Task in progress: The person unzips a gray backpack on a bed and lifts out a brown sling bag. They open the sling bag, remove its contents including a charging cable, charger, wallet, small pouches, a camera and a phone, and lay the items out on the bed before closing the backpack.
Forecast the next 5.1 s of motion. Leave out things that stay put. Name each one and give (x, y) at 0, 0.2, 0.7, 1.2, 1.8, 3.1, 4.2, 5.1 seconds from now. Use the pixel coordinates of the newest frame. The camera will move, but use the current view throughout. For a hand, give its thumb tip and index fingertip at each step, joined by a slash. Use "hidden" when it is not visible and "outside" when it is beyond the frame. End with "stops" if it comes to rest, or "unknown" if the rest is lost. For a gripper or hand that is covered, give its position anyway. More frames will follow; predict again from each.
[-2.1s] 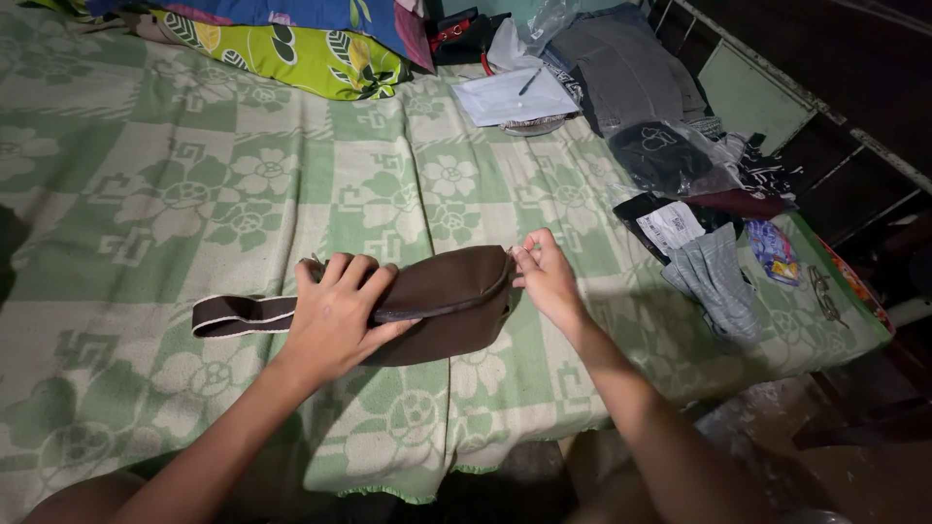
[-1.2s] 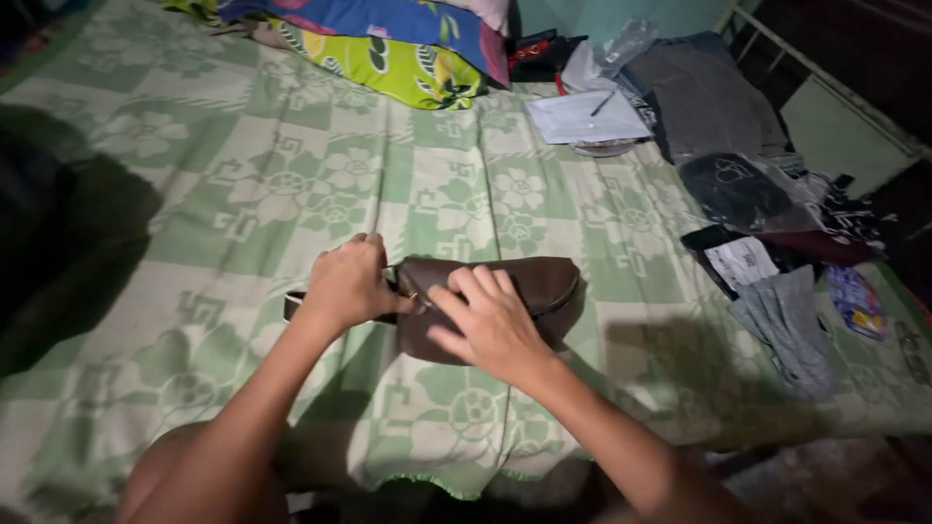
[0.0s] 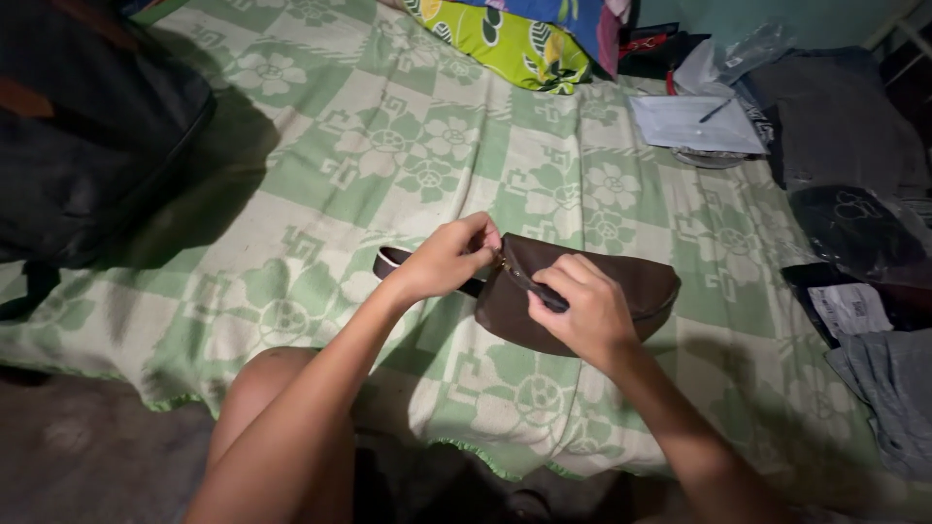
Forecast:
brown leather sling bag: (577, 297) (574, 294) (568, 292) (559, 294) (567, 286) (573, 273) (603, 287) (590, 287)
white charger with white cable: hidden hidden hidden (540, 269) (540, 269) (540, 269) (546, 284) (510, 299)
left hand: (488, 253)/(491, 247) (488, 228)/(488, 229) (475, 229)/(480, 227) (496, 274)/(515, 208) (510, 261)/(518, 248) (522, 236)/(542, 190) (527, 344)/(570, 231) (517, 336)/(569, 236)
right hand: (534, 295)/(540, 281) (536, 294)/(540, 281) (540, 282)/(546, 259) (589, 251)/(601, 234) (549, 285)/(558, 263) (589, 361)/(583, 351) (545, 294)/(550, 287) (521, 316)/(513, 292)

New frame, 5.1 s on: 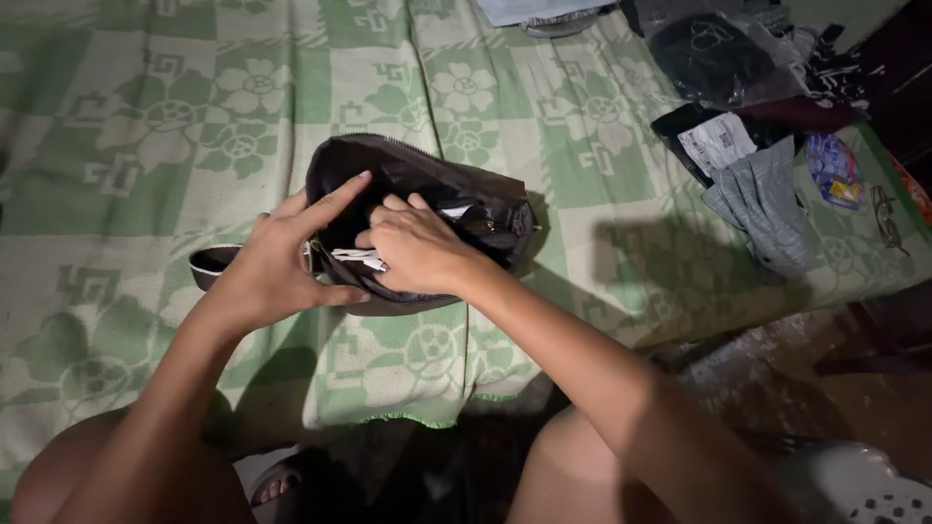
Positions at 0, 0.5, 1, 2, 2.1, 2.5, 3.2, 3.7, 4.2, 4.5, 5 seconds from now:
brown leather sling bag: (419, 221) (410, 220) (409, 220) (405, 219) (411, 219) (415, 222) (406, 226) (406, 226) (397, 220) (319, 223) (327, 222)
white charger with white cable: (361, 259) (435, 172) (568, 254) (551, 264) stops
black charger with coiled white cable: (411, 240) (411, 240) (411, 240) (387, 244) (384, 243) (384, 243) (466, 205) (620, 164) (538, 223) (523, 229) (523, 229)
left hand: (360, 306)/(368, 171) (363, 284)/(348, 160) (363, 270)/(340, 142) (344, 257)/(345, 158) (331, 271)/(353, 164) (340, 289)/(373, 181) (339, 274)/(362, 171) (361, 260)/(353, 157) (301, 245)/(330, 151) (232, 234)/(258, 131) (222, 268)/(268, 156)
right hand: (380, 274)/(363, 251) (463, 178)/(459, 160) (581, 243)/(575, 243) (404, 260)/(397, 243) (394, 283)/(385, 255) (411, 282)/(393, 269) (476, 220)/(458, 190) (639, 141)/(604, 139) (547, 236)/(529, 202) (540, 198)/(508, 177) (310, 293)/(291, 272)

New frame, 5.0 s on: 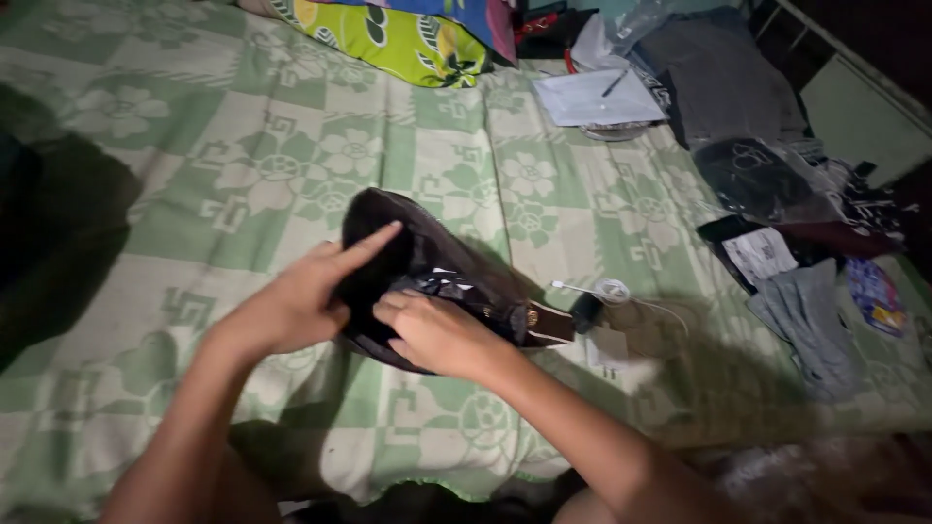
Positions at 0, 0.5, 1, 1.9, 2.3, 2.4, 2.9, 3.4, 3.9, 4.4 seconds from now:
brown leather sling bag: (430, 284) (422, 280) (423, 290) (337, 270) (335, 271) (336, 271) (334, 264) (350, 279) (354, 278) (327, 266)
small black camera battery: hidden hidden (383, 292) (543, 327) stops
bunch of brown wallets and pouches: (543, 321) (543, 321) (543, 321) (543, 321) (543, 321) (543, 321) (543, 321) (376, 310) (349, 316) (520, 286)
left hand: (334, 310)/(397, 224) (342, 309)/(393, 223) (338, 301)/(389, 229) (276, 253)/(295, 184) (272, 263)/(296, 188) (265, 271)/(294, 192) (252, 300)/(295, 228) (299, 343)/(312, 242) (298, 336)/(307, 232) (288, 301)/(257, 211)
right hand: (395, 343)/(382, 322) (377, 325)/(376, 324) (386, 311)/(377, 289) (553, 336)/(541, 315) (450, 350)/(432, 318) (436, 341)/(428, 318) (408, 290)/(404, 276) (420, 324)/(390, 273) (387, 338)/(373, 279) (501, 282)/(523, 272)

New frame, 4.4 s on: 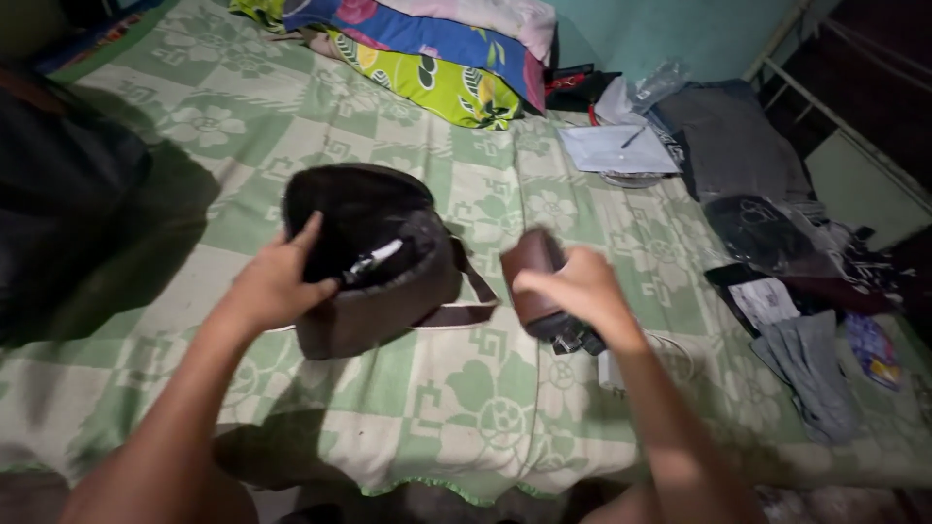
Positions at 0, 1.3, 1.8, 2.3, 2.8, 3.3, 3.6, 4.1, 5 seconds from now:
brown leather sling bag: (370, 259) (386, 253) (396, 260) (395, 259) (348, 249) (312, 230) (305, 239) (359, 253) (326, 269)
bunch of brown wallets and pouches: (542, 284) (544, 327) stops
bundle of white receipts and packets: hidden hidden hidden (392, 273) (417, 224) (484, 238) (484, 281) (495, 275) (495, 275)
black and gray wrist strap: hidden hidden hidden hidden hidden hidden (470, 277) (503, 282) (503, 282)
left hand: (334, 286)/(317, 206) (347, 299)/(358, 196) (353, 312)/(376, 216) (354, 312)/(369, 213) (324, 279)/(303, 178) (295, 259)/(265, 158) (278, 256)/(271, 194) (301, 255)/(329, 227) (243, 261)/(276, 212)
right hand: (522, 283)/(540, 279) (418, 265)/(411, 245) (397, 286)/(406, 264) (394, 291)/(388, 282) (419, 220)/(415, 189) (495, 268)/(483, 231) (485, 294)/(472, 255) (341, 260)/(335, 253) (373, 244)/(386, 245)

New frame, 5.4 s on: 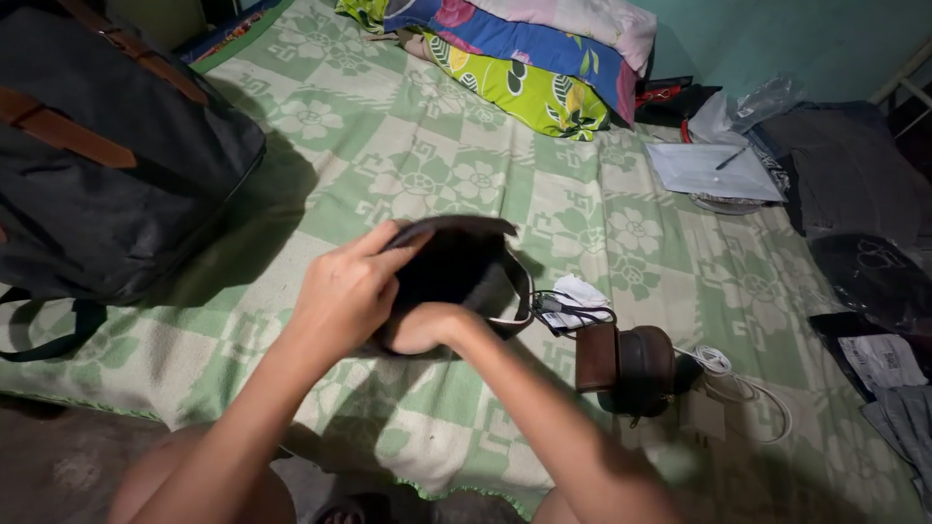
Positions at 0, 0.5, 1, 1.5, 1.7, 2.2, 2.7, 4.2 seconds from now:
brown leather sling bag: (444, 279) (368, 269) (374, 324) (379, 312) (370, 241) (576, 125) outside (884, 432)
left hand: (384, 277)/(423, 235) (285, 226)/(311, 197) (300, 281)/(282, 241) (294, 266)/(295, 259) (263, 203)/(269, 197) (352, 199)/(310, 131) (567, 318)/(576, 299) (537, 346)/(535, 292)
right hand: (381, 330)/(375, 315) (448, 287)/(452, 280) (443, 301)/(457, 273) (439, 296)/(433, 291) (455, 247)/(458, 213) (758, 151)/(799, 101) outside (664, 350)/(663, 340)

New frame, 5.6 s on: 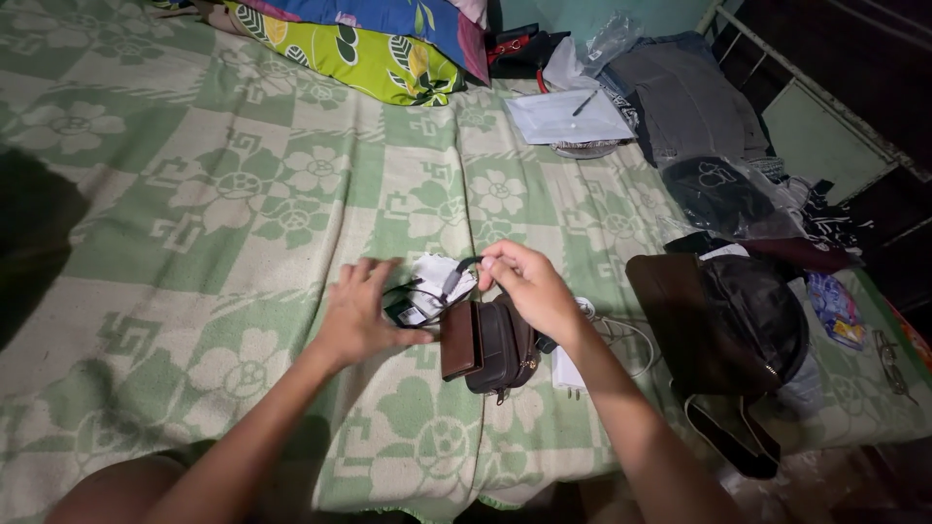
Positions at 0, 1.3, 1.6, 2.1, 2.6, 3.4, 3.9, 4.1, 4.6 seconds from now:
black and gray wrist strap: (457, 275) (470, 315) (470, 309) (498, 261) (533, 281) stops
short black cable: (408, 301) (425, 302) (421, 291) (423, 302) (408, 307) (406, 315) (412, 310) (444, 278) (555, 296)
left hand: (425, 345)/(404, 266) (418, 317)/(425, 308) (429, 315)/(435, 309) (417, 305)/(424, 301) (390, 314)/(380, 281) (399, 312)/(404, 305) (413, 312)/(423, 299) (424, 295)/(424, 257) (412, 344)/(406, 305)
right hand: (486, 262)/(477, 267) (481, 306)/(466, 310) (452, 328)/(450, 315) (489, 267)/(486, 257) (539, 268)/(535, 236) (412, 353)/(417, 294) (422, 321)/(433, 302) (470, 298)/(470, 282) (554, 307)/(557, 308)

